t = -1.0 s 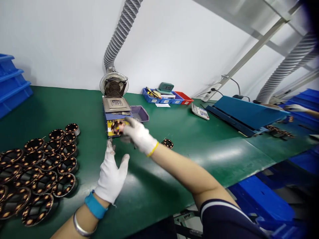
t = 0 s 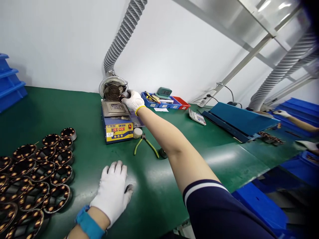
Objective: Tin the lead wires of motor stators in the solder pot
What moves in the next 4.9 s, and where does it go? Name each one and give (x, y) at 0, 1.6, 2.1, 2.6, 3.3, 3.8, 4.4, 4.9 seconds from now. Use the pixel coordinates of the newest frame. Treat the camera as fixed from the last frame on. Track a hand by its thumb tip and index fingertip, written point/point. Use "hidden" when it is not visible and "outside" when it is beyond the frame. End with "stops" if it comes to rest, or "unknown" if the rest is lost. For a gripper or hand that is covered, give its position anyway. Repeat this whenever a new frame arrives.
copper-wound motor stator: (125, 96) (124, 95) (164, 123) (170, 136) (179, 155) stops
copper-wound motor stator: (58, 199) (58, 199) (58, 199) (65, 200) (122, 173) (129, 162) (130, 162) (132, 161)
left hand: (128, 183)/(125, 166) (129, 184)/(125, 167) (125, 180)/(119, 164) (80, 199)/(72, 204) (132, 176)/(122, 154) (121, 181)/(118, 185) (117, 166)/(114, 171) (121, 170)/(116, 180)
right hand: (122, 99)/(125, 93) (122, 99)/(125, 90) (166, 121)/(161, 121) unknown

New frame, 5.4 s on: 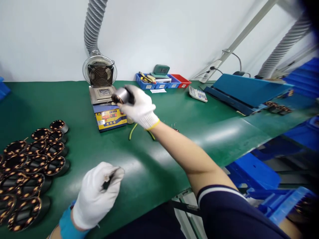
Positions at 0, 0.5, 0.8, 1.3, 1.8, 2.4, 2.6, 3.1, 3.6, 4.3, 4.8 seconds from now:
copper-wound motor stator: (122, 96) (101, 80) (101, 81) (103, 83) (93, 159) (103, 84) (102, 87) (101, 88) (101, 86) (155, 98) (184, 136)
copper-wound motor stator: (57, 166) (57, 166) (57, 166) (57, 166) (57, 166) (58, 165) (81, 159) (99, 155) (101, 158) (99, 150) (102, 152)
left hand: (118, 175)/(118, 175) (124, 174)/(123, 163) (125, 175)/(124, 163) (114, 159)/(107, 147) (109, 161)/(98, 144) (95, 155)/(84, 145) (107, 158)/(101, 146) (102, 156)/(96, 157) (106, 159)/(98, 159) (107, 150)/(97, 143) (114, 150)/(103, 146)
right hand: (119, 106)/(123, 88) (106, 88)/(100, 75) (106, 89)/(100, 76) (101, 91)/(104, 75) (94, 155)/(96, 158) (102, 88)/(105, 77) (101, 90)/(104, 79) (101, 91)/(104, 80) (102, 91)/(104, 79) (156, 93)/(152, 94) (186, 135)/(185, 135)

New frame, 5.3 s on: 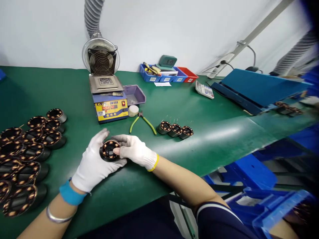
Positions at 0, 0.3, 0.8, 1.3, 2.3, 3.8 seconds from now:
copper-wound motor stator: (110, 150) (113, 148) (121, 137) (121, 139) (102, 62) (84, 147)
right hand: (110, 152)/(107, 141) (112, 158)/(114, 137) (119, 148)/(123, 128) (118, 149)/(122, 128) (105, 73)/(108, 62) (89, 141)/(92, 147)

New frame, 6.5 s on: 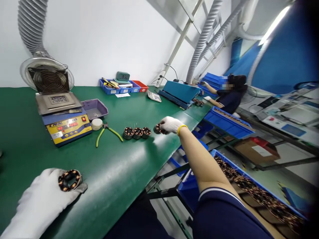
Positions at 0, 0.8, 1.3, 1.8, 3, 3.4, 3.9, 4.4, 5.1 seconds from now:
copper-wound motor stator: (159, 129) (155, 136) stops
copper-wound motor stator: (70, 181) (71, 181) (72, 179) (73, 178) (73, 178) (72, 178) (72, 178) (70, 179) (59, 174)
flat metal scraper: (69, 112) (71, 113) (77, 94) (73, 94) (69, 96) (79, 90) (71, 97) (68, 101) (100, 103)
left hand: (80, 179)/(68, 177) (78, 184)/(75, 173) (79, 183)/(76, 170) (79, 182)/(75, 170) (79, 183)/(76, 170) (79, 183)/(76, 171) (78, 183)/(75, 171) (79, 182)/(75, 171) (79, 171)/(64, 162)
right hand: (161, 129)/(158, 130) (79, 122)/(71, 115) (77, 94)/(76, 92) (78, 95)/(74, 93) (77, 98)/(71, 95) (79, 93)/(75, 91) (76, 99)/(72, 100) (66, 106)/(65, 103) (105, 109)/(102, 106)

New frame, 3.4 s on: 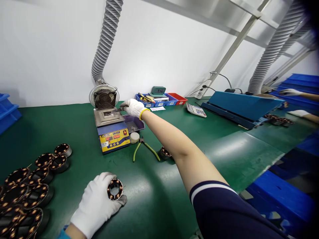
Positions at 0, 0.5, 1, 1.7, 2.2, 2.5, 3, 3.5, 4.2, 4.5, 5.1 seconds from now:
copper-wound motor stator: (115, 189) (115, 189) (114, 189) (107, 181) (101, 182) (110, 185) (123, 165) (123, 165) (108, 105) (107, 104) (98, 125)
flat metal scraper: (122, 106) (116, 112) (114, 115) (138, 117) (114, 128) stops
left hand: (118, 194)/(115, 180) (117, 195)/(115, 180) (118, 194)/(115, 181) (120, 183)/(108, 170) (117, 180)/(102, 168) (117, 188)/(110, 167) (104, 179)/(102, 188) (96, 176)/(93, 181) (97, 172)/(84, 163) (95, 172)/(84, 164) (105, 173)/(90, 158)
right hand: (122, 108)/(119, 106) (120, 114)/(117, 114) (113, 119)/(112, 117) (143, 123)/(140, 120) (113, 151)/(113, 140) (110, 197)/(108, 170) (120, 174)/(123, 150) (119, 176)/(122, 153) (110, 110)/(111, 101) (110, 111)/(110, 101) (100, 124)/(106, 114)

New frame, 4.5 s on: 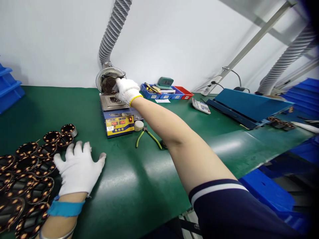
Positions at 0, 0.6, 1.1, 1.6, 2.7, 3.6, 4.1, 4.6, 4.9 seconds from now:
copper-wound motor stator: (117, 86) (110, 105) (98, 156) (120, 89) (118, 91) (176, 112) (219, 155) (216, 158) (216, 158)
copper-wound motor stator: (44, 168) (44, 168) (44, 168) (44, 168) (105, 152) hidden hidden (112, 160) (121, 158)
left hand: (101, 152)/(90, 144) (111, 153)/(96, 139) (112, 159)/(103, 142) (95, 149)/(80, 143) (107, 158)/(102, 150) unknown
right hand: (118, 95)/(118, 85) (109, 106)/(114, 97) (98, 146)/(102, 158) (117, 93)/(120, 83) (116, 96)/(120, 86) (175, 107)/(171, 107) (224, 155)/(222, 156) (116, 162)/(111, 151) (124, 165)/(124, 145)

